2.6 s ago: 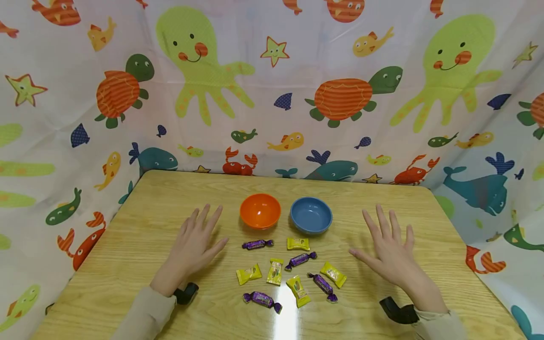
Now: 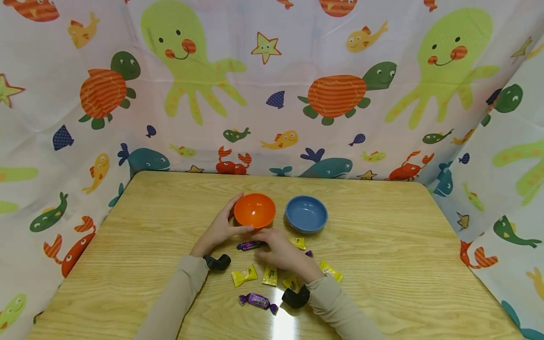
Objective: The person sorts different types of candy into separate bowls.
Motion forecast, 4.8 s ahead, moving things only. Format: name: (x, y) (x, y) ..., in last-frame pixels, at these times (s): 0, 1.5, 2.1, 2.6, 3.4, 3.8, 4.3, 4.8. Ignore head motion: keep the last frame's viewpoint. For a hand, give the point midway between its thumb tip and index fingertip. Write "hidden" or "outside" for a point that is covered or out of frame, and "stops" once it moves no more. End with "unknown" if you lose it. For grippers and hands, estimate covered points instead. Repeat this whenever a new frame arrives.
purple wrapped candy: (250, 246) (250, 247) (252, 217) (251, 209) (251, 213) stops
right hand: (254, 244) (255, 247) (258, 219) (255, 210) (259, 211) (259, 213) (268, 209) (288, 233)

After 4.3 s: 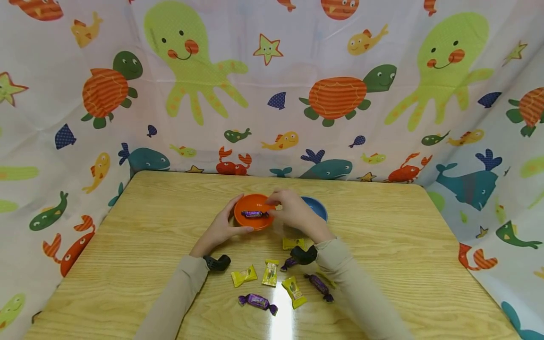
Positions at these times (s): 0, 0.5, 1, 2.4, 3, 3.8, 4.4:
purple wrapped candy: (292, 262) (292, 262) (295, 261) (289, 247) (267, 216) (251, 216) (251, 216)
right hand: (269, 209) (289, 233) (299, 258) (294, 247) (274, 218) (259, 219) (258, 219)

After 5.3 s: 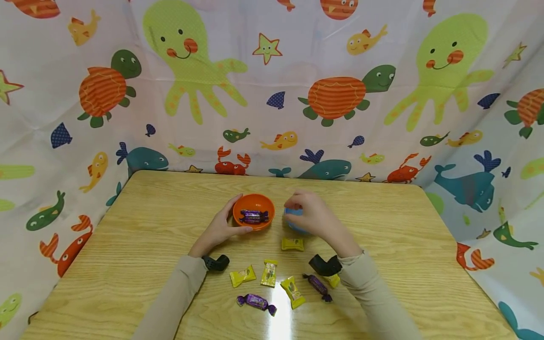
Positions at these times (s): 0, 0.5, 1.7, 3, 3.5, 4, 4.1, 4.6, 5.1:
purple wrapped candy: (317, 285) (317, 285) (316, 285) (291, 230) (262, 210) (250, 214) stops
right hand: (286, 213) (315, 240) (320, 288) (295, 234) (267, 213) (256, 216) stops

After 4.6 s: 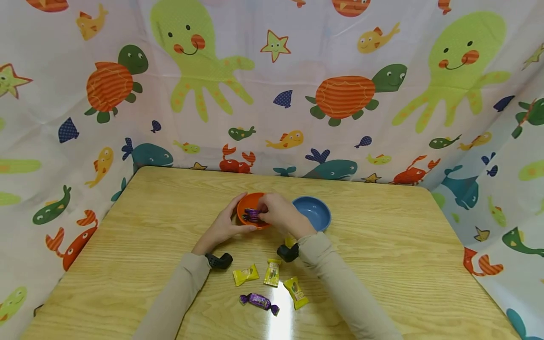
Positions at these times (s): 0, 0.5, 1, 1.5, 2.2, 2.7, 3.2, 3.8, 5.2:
purple wrapped candy: (259, 301) (259, 301) (259, 301) (259, 301) (258, 302) (257, 296) (257, 263) (256, 213) (255, 216)
right hand: (260, 214) (261, 212) (265, 239) (265, 284) (266, 302) (266, 295) (264, 264) (263, 214) (260, 210)

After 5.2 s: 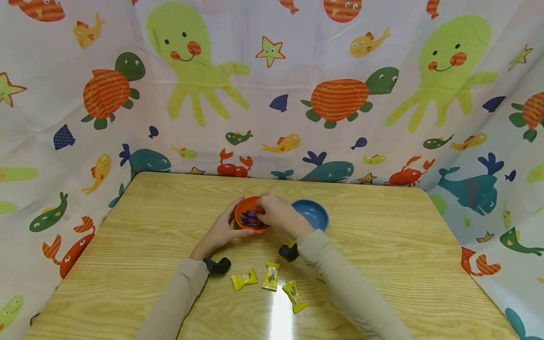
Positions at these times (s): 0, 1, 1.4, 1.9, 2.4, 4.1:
yellow wrapped candy: (244, 279) (244, 279) (244, 279) (243, 288) (247, 295) (299, 228)
left hand: (250, 212) (257, 196) (283, 191) (303, 203) (310, 212) (298, 215)
right hand: (258, 213) (258, 258) (251, 276) (254, 284) (258, 292) (307, 231)

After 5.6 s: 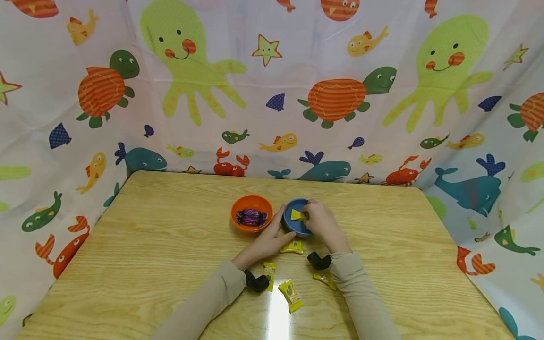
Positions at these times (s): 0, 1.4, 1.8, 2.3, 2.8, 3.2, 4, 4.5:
yellow wrapped candy: (269, 276) (269, 276) (270, 282) (275, 282) (279, 275) (292, 242) (298, 224) (298, 223)
right hand: (305, 216) (272, 277) (273, 276) (279, 276) (287, 269) (301, 242) (305, 225) (305, 225)

